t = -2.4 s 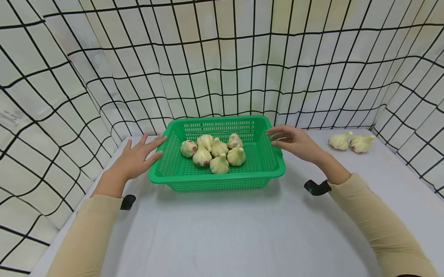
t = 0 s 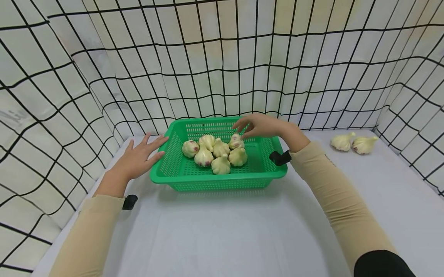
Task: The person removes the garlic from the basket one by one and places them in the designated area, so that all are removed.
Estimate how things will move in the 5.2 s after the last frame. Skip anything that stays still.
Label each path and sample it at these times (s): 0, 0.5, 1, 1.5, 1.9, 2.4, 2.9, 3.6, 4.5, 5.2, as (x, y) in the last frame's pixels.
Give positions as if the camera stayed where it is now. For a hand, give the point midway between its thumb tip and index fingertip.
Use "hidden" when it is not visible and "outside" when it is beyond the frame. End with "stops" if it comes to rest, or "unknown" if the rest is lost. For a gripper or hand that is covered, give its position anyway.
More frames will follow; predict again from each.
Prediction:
pale yellow garlic bulb: (238, 157) (238, 157) (238, 157) (238, 160) (238, 159) (239, 157) (239, 154) (243, 148) (262, 140) (285, 136)
right hand: (228, 135) (227, 149) (228, 153) (228, 157) (227, 158) (227, 155) (228, 152) (233, 147) (252, 139) (274, 134)

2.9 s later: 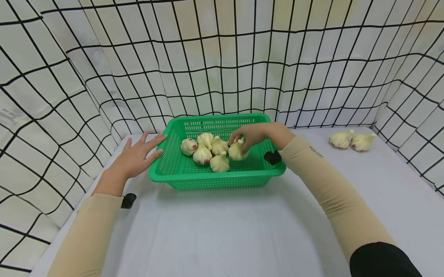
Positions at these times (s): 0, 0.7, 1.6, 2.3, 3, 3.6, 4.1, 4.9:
pale yellow garlic bulb: (238, 152) (242, 146) (261, 138) (283, 133) (306, 131) (324, 132) (344, 132) (373, 137)
right hand: (227, 150) (231, 144) (250, 136) (273, 131) (295, 129) (313, 128) (335, 128) (367, 132)

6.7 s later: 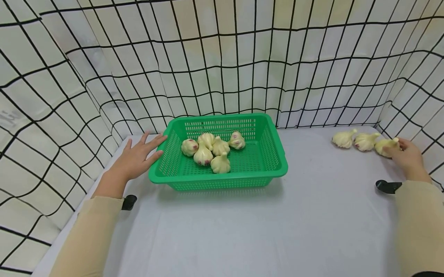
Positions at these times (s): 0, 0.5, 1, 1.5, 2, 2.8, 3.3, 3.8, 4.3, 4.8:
right hand: (383, 142) (382, 142) (384, 142) (392, 138) (392, 133) (364, 118) (338, 114) (310, 112) (289, 110) (271, 106)

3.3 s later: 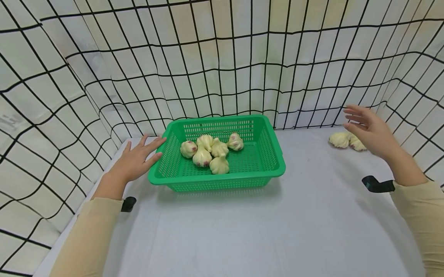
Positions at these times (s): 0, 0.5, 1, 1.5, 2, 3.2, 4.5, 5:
right hand: (334, 115) (307, 113) (286, 111) (269, 107) (252, 104) (225, 127) (229, 143) (230, 142)

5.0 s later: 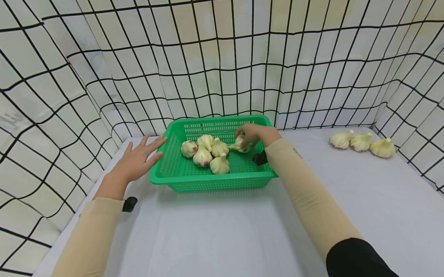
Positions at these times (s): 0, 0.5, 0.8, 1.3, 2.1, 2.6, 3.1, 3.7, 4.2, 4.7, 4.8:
purple-tinged garlic bulb: (241, 144) (240, 139) (240, 135) (240, 132) (246, 131) (257, 126) (272, 124) (288, 128) (301, 131) (314, 134) (316, 136)
right hand: (230, 142) (230, 137) (231, 134) (230, 132) (238, 131) (250, 126) (266, 125) (281, 128) (294, 132) (306, 136) (309, 138)

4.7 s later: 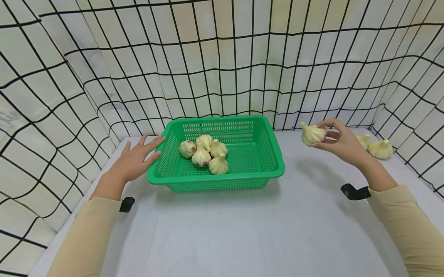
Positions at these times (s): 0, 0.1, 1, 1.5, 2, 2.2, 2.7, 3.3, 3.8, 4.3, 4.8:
purple-tinged garlic bulb: (313, 135) (316, 136) (332, 144) (340, 148) (346, 150) (347, 151) (347, 154) stops
right hand: (305, 137) (308, 138) (321, 143) (328, 148) (334, 149) (335, 150) (337, 152) (338, 154) (338, 158) stops

